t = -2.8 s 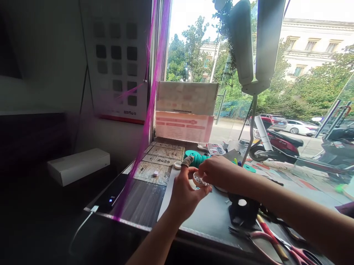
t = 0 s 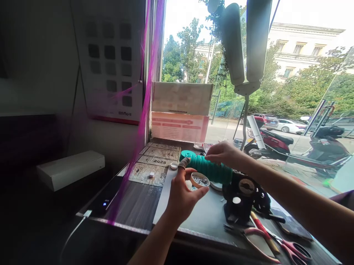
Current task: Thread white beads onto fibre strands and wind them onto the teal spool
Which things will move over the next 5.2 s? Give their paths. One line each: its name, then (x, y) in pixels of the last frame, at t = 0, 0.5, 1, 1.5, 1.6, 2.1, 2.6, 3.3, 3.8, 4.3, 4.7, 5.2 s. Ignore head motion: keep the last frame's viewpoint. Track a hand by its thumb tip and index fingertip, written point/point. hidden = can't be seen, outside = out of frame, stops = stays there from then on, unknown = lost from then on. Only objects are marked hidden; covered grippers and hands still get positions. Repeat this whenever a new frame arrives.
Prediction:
small round dish of white beads: (200, 180) (201, 180) (202, 183) (207, 182) (207, 182) (206, 180) (207, 180) (208, 180) (211, 184) (212, 182) stops
left hand: (208, 188)/(196, 171) (209, 187)/(198, 170) (214, 192)/(201, 175) (215, 190)/(204, 174) (215, 189)/(205, 174) (214, 187)/(202, 172) (215, 187)/(203, 171) (216, 187)/(204, 171) (222, 193)/(211, 175) (220, 189)/(208, 173) stops
right hand: (204, 159)/(207, 162) (204, 159)/(207, 162) (213, 184)/(210, 189) (210, 178)/(209, 183) (210, 177)/(209, 183) (211, 157)/(209, 155) (210, 159)/(210, 151) (210, 159)/(209, 154) (216, 182)/(216, 189) (215, 158)/(219, 161) (217, 159)/(220, 161) (218, 160)/(220, 162)

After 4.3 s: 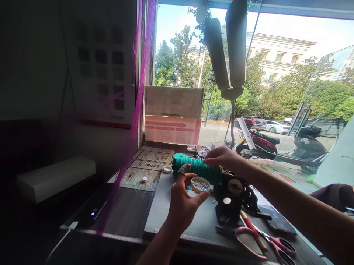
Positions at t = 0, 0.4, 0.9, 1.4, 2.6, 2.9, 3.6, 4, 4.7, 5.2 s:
small round dish of white beads: (200, 185) (201, 184) (202, 184) (203, 185) (205, 184) (205, 184) (204, 185) (208, 185) stops
left hand: (207, 192)/(196, 176) (208, 192)/(197, 175) (209, 191)/(197, 176) (213, 195)/(201, 178) (213, 192)/(201, 175) (214, 191)/(201, 175) (216, 194)/(204, 176) (216, 193)/(203, 174) stops
right hand: (203, 161)/(206, 163) (205, 162)/(207, 164) (206, 163)/(208, 165) (211, 183)/(208, 186) (214, 165)/(215, 165) (213, 165)/(213, 166) (214, 185)/(215, 191) (220, 165)/(224, 169) stops

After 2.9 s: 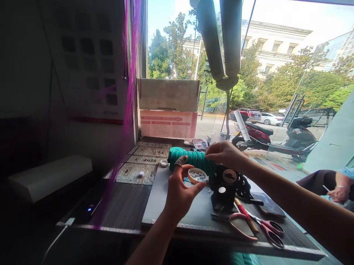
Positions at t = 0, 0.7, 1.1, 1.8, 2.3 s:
right hand: (205, 157)/(206, 158) (207, 177)/(207, 182) (212, 157)/(216, 160) stops

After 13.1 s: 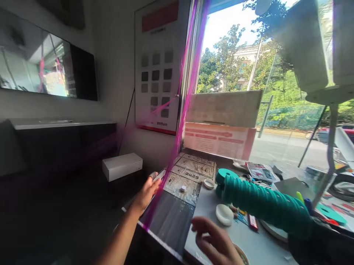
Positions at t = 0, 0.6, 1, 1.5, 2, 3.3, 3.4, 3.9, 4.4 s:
bundle of magenta fibre strands: (182, 121) (183, 126) (183, 123) (179, 128) (183, 134) stops
left hand: (159, 178)/(159, 175) (158, 212)/(157, 200) (160, 177)/(166, 179) (163, 216)/(158, 202) (165, 225)/(158, 208) (165, 227)/(158, 211) (165, 226)/(159, 211) (166, 228)/(160, 212) (164, 226)/(158, 213)
right hand: (192, 226)/(187, 213) (168, 201)/(170, 194) (173, 204)/(175, 196) (160, 211)/(160, 211) (165, 222)/(164, 227) (166, 225)/(164, 228) (167, 225)/(165, 229) (169, 223)/(169, 224) (170, 223)/(172, 232)

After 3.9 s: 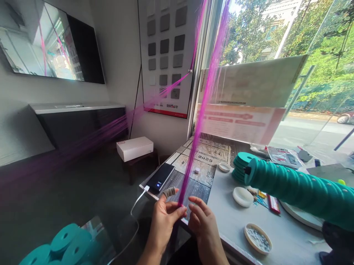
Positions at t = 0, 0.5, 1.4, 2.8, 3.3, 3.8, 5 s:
bundle of magenta fibre strands: (203, 109) (205, 109) (205, 108) (241, 79) stops
right hand: (190, 201)/(189, 202) (192, 202)/(193, 210) (188, 201)/(185, 205) unknown

